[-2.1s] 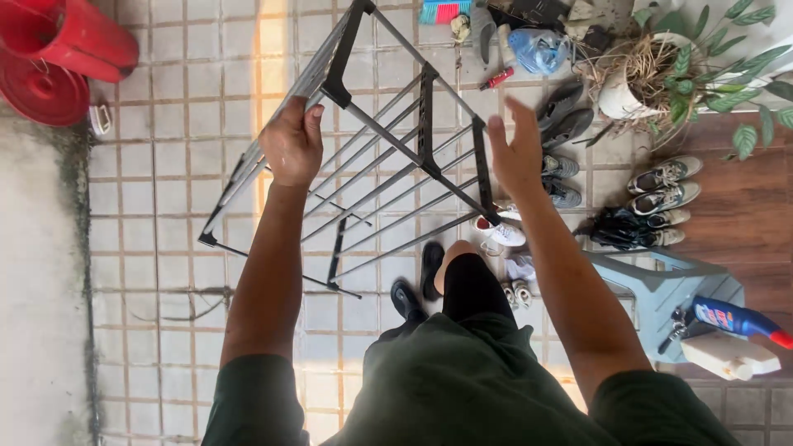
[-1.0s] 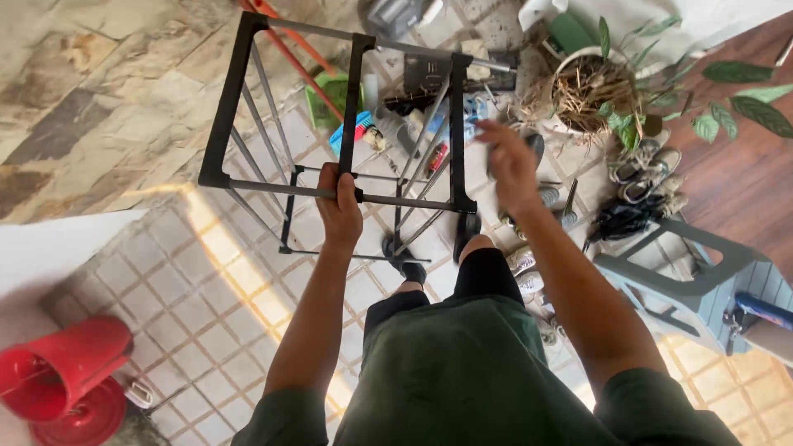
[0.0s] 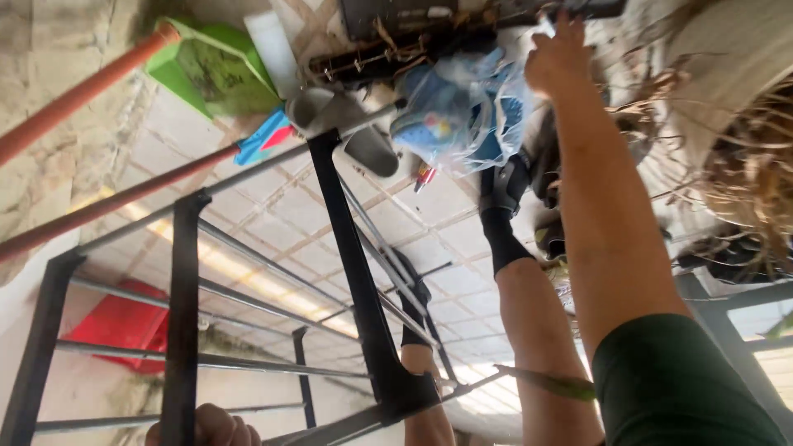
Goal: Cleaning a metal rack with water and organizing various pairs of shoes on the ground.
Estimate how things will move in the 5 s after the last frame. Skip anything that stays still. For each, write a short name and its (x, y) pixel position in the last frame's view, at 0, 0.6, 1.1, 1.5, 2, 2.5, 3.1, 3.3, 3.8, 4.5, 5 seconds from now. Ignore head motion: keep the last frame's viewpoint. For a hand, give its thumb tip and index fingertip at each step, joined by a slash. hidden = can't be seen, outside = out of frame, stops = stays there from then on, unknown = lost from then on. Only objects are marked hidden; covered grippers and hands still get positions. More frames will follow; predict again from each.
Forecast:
metal shoe rack: (229, 310) outside outside outside outside outside outside outside outside outside outside
short metal rod: (545, 25) (487, 307) outside outside outside outside outside outside outside outside outside
left hand: (182, 429)/(210, 445) outside outside outside outside outside outside outside outside outside outside
right hand: (534, 53)/(535, 35) (608, 346)/(610, 343) outside outside outside outside outside outside outside outside outside

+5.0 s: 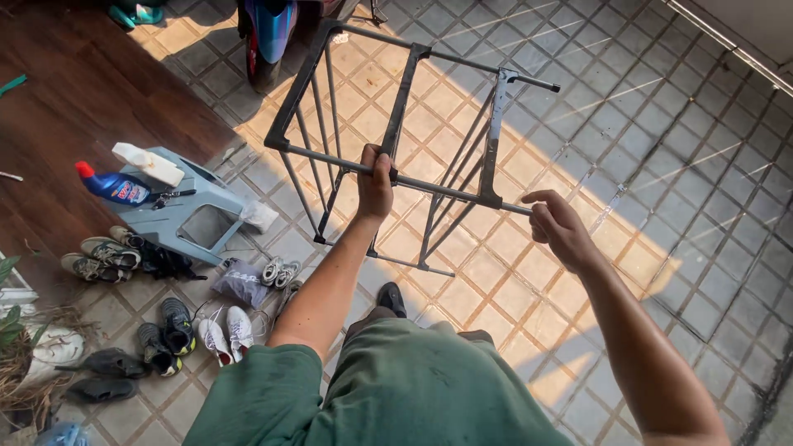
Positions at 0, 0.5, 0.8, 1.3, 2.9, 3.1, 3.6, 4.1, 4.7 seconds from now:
metal shoe rack: (396, 149) (388, 26) outside outside (102, 95) (100, 93) (103, 103) stops
short metal rod: (519, 209) (511, 87) (489, 31) (348, 12) hidden hidden hidden hidden hidden
left hand: (380, 153)/(383, 159) (385, 49)/(386, 56) (401, 18)/(390, 23) (325, 18)/(306, 14) (193, 101)/(187, 100) (182, 97)/(169, 97) (175, 91)/(173, 104) (241, 148)/(247, 154) (308, 268)/(309, 278)
right hand: (531, 206)/(524, 214) (523, 65)/(509, 82) outside outside (116, 33)/(126, 51) (126, 41)/(137, 58) (145, 42)/(161, 50) (213, 117)/(221, 113) (290, 243)/(289, 242)

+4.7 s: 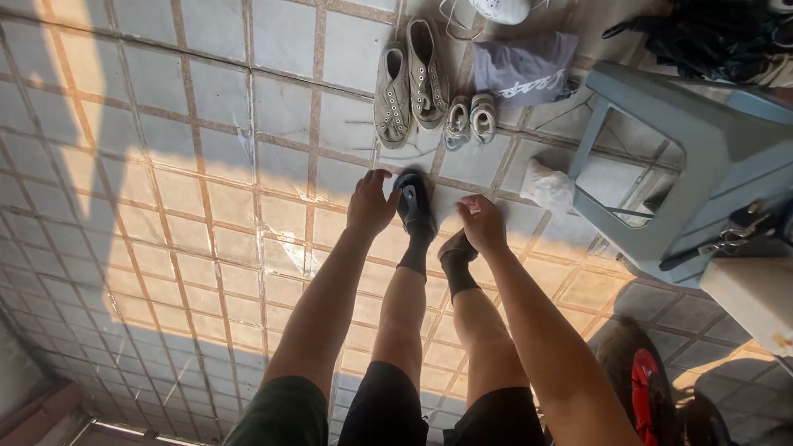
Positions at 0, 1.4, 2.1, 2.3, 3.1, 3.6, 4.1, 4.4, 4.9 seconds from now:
pair of olive canvas sneakers: (410, 84) (393, 157) (508, 380) (539, 356) (516, 276) (540, 262) (560, 311) (565, 342) (559, 368)
blue-grey plastic stool with bottles: (700, 173) (700, 173) (700, 173) (700, 173) (708, 194) (657, 278) (593, 339) (576, 375) (560, 384)
left hand: (400, 191)/(391, 174) (394, 177)/(415, 168) (495, 374)/(515, 380) (520, 355)/(529, 358) (493, 270)/(501, 269) (518, 248)/(531, 249) (541, 296)/(555, 302) (549, 329)/(561, 336) (544, 355)/(556, 364)
right hand: (458, 204)/(464, 201) (451, 221)/(485, 168) (536, 433)/(555, 401) (687, 403)/(708, 392) (705, 271)/(696, 262) (623, 333)/(629, 322) (559, 379)/(558, 366) (547, 401)/(546, 387) (528, 412)/(527, 397)

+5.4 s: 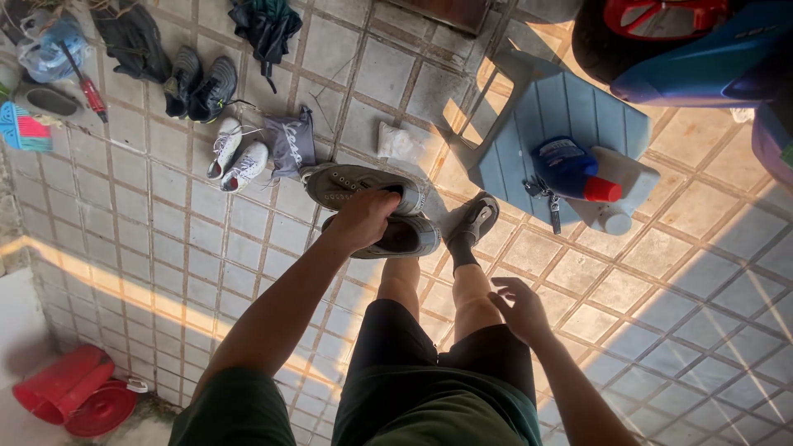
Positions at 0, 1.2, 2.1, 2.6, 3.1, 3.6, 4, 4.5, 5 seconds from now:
pair of olive canvas sneakers: (374, 211) (305, 50) outside outside stops
pair of white sneakers: (237, 156) (237, 156) (237, 156) (237, 156) (237, 156) (237, 156) (264, 178) (224, 129) (280, 3)
left hand: (384, 213)/(387, 210) (211, 60)/(195, 32) outside outside (279, 211)/(258, 204) (247, 179)/(224, 181) (256, 175)/(256, 176) (230, 168)/(221, 156) (256, 36)/(254, 31)
right hand: (494, 292)/(498, 279) (269, 150)/(279, 125) outside outside (325, 130)/(328, 117) (330, 185)/(332, 178) (312, 182)/(313, 177) (287, 146)/(296, 136) (287, 9)/outside

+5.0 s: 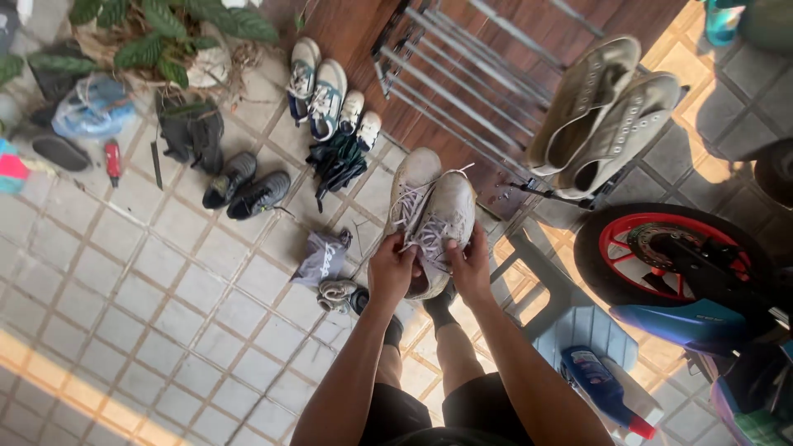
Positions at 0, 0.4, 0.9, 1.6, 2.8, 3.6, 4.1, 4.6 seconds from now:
pair of white sneakers: (430, 221) (505, 86) (512, 63) (514, 103) stops
grey pouch with white lettering: (322, 259) (322, 259) (322, 259) (322, 259) (327, 253) (400, 250) (425, 132) hidden
left hand: (412, 246)/(406, 237) (488, 118)/(474, 102) (504, 91)/(495, 74) (486, 105)/(473, 81) (333, 269)/(305, 251) (394, 267)/(377, 240) (395, 161)/(375, 129) (348, 189)/(332, 168)
right hand: (449, 242)/(464, 218) (538, 108)/(562, 93) (499, 130)/(533, 105) (511, 147)/(547, 132) (375, 294)/(381, 290) (405, 265)/(416, 255) (419, 159)/(433, 145) (451, 130)/(457, 136)

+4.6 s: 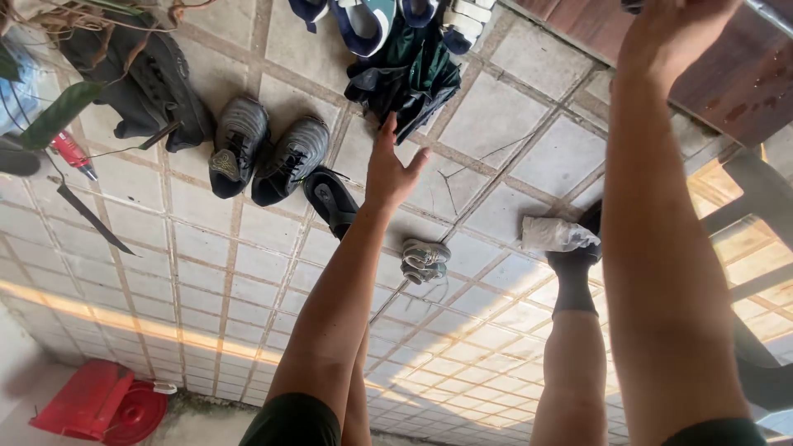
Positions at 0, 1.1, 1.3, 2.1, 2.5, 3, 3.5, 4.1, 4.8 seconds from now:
pair of teal and white sneakers: (347, 21) (287, 33) (279, 35) (29, 349) hidden hidden hidden hidden hidden
left hand: (429, 148)/(390, 108) (280, 193)/(240, 184) (277, 195)/(236, 183) (267, 226)/(230, 200) (314, 352)/(250, 260) unknown
right hand: outside (366, 149)/(366, 132) (339, 81)/(319, 11) (324, 237)/(356, 206) outside unknown

